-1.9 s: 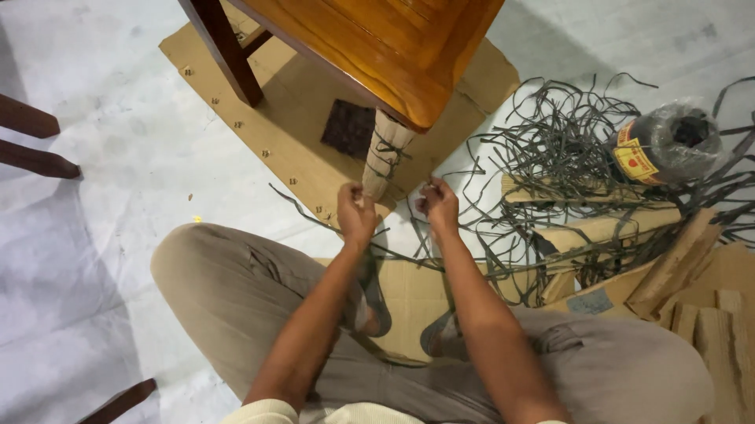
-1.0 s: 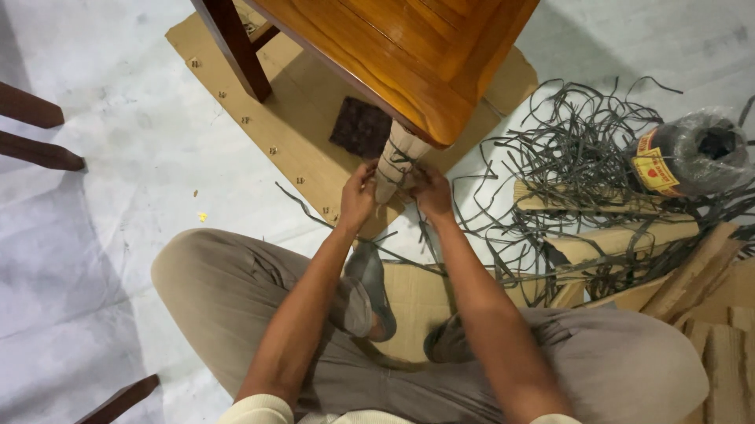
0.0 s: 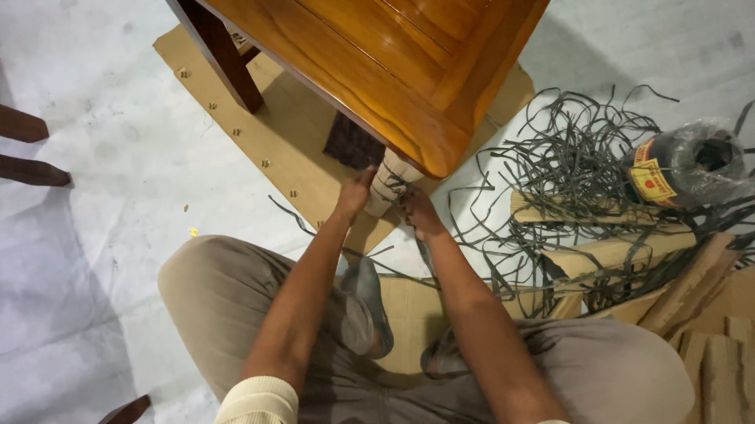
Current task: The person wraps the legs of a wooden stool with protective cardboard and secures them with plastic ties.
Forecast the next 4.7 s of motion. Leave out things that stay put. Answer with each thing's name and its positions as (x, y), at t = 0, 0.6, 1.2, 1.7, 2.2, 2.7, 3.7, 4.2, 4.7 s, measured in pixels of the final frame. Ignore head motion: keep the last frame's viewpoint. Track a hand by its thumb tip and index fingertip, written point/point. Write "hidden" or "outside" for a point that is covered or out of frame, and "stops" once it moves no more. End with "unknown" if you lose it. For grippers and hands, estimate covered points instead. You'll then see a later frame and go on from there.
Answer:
dark plastic tie strip: (399, 203) (379, 198) (384, 199) (385, 206) (385, 205) (384, 209) (381, 209) stops
left hand: (371, 168)/(377, 173) (362, 191)/(356, 185) (374, 194)/(374, 195) (382, 201)/(381, 203) (387, 205)/(390, 207) (385, 208)/(387, 207) (382, 215)/(381, 210) (373, 212)/(370, 211) (360, 195)/(375, 206)
right hand: (402, 196)/(400, 196) (408, 203)/(405, 205) (402, 204)/(398, 205) (395, 210)/(392, 211) (387, 214)/(385, 219) (387, 226)/(391, 210) (391, 215)/(386, 207) (390, 215)/(383, 205) (386, 210)/(386, 206)

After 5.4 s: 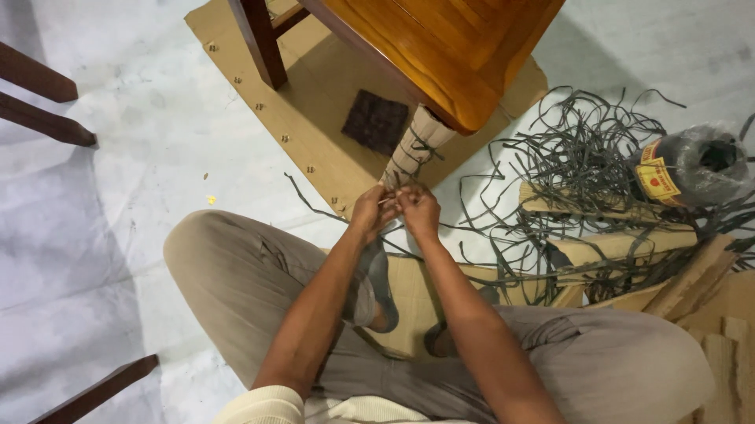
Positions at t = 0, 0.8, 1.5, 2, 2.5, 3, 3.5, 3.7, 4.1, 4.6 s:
left hand: (380, 183)/(392, 191) (387, 200)/(385, 196) (381, 184)/(378, 182) (388, 195)/(391, 179) (385, 193)/(392, 183) (382, 194)/(390, 182) (389, 202)/(395, 192) (391, 201)/(396, 194) (394, 201)/(393, 193) (393, 194)/(390, 190)
right hand: (399, 192)/(403, 192) (399, 201)/(395, 196) (413, 189)/(411, 185) (421, 184)/(424, 181) (419, 187)/(417, 183) (416, 193)/(416, 189) (405, 194)/(402, 186) stops

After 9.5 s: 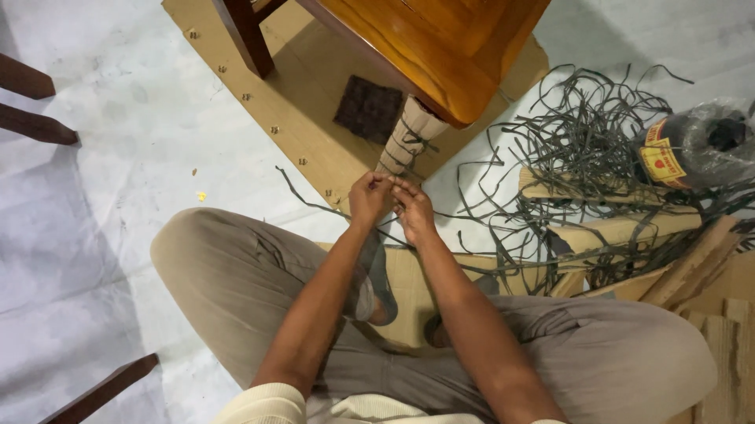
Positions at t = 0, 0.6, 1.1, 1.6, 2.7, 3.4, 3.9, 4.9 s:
dark plastic tie strip: (393, 174) (400, 176) (401, 175) (400, 174) (397, 166) (392, 158) stops
left hand: (388, 179)/(387, 178) (389, 172)/(391, 174) (394, 174)/(394, 174) (400, 180)/(401, 180) (405, 177)/(398, 187) (465, 222)/(461, 220) (470, 228)/(465, 226) (477, 218)/(470, 216)
right hand: (396, 189)/(395, 181) (403, 190)/(408, 185) (406, 188)/(409, 186) (403, 191)/(404, 189) (423, 215)/(423, 215) (490, 220)/(494, 216) (504, 202)/(517, 194) (516, 204)/(509, 205)

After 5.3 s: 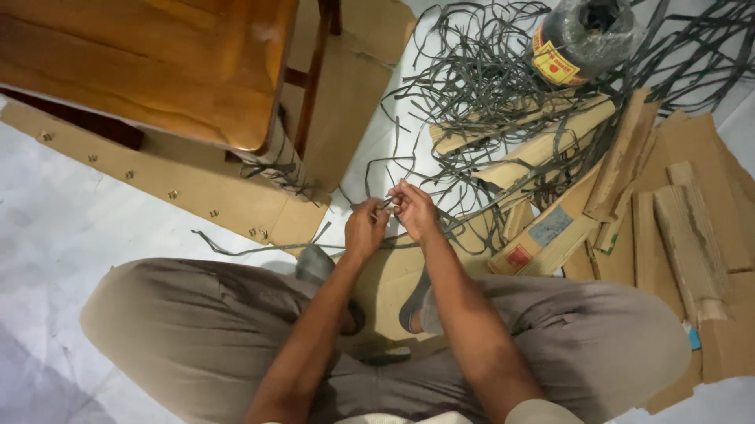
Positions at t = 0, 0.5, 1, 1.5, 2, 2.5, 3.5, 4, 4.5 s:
dark plastic tie strip: (387, 203) (358, 200) (338, 213) (336, 204) (321, 180) (318, 188) (306, 192) (301, 196) (298, 202)
left hand: (388, 210)/(382, 206) (354, 198)/(353, 198) (327, 203)/(330, 209) (273, 201)/(275, 203) (261, 159)/(272, 156) (261, 165)/(276, 162) (282, 201)/(282, 203) (291, 209)/(293, 210) (301, 206)/(304, 208)
right hand: (406, 183)/(399, 186) (366, 194)/(359, 195) (341, 217)/(342, 221) (366, 204)/(367, 208) (324, 167)/(325, 168) (308, 174)/(312, 170) (318, 201)/(319, 200) (313, 208)/(312, 203) (304, 220)/(299, 212)

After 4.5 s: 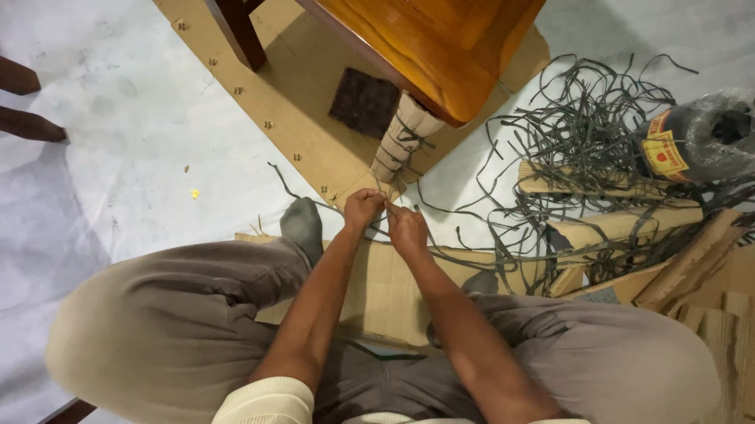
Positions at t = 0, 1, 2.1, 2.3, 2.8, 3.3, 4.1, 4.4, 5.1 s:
left hand: (382, 195)/(383, 198) (384, 194)/(383, 197) (380, 193)/(380, 197) (371, 184)/(378, 191) (380, 186)/(383, 190) (383, 192)/(385, 187) (382, 194)/(385, 186) (380, 194)/(379, 190) (367, 181)/(366, 181)
right hand: (390, 211)/(387, 202) (390, 204)/(389, 199) (386, 197)/(384, 191) (387, 195)/(386, 192) (389, 192)/(388, 190) (388, 192)/(391, 191) (390, 192)/(393, 190) (390, 197)/(386, 191) (413, 182)/(418, 182)

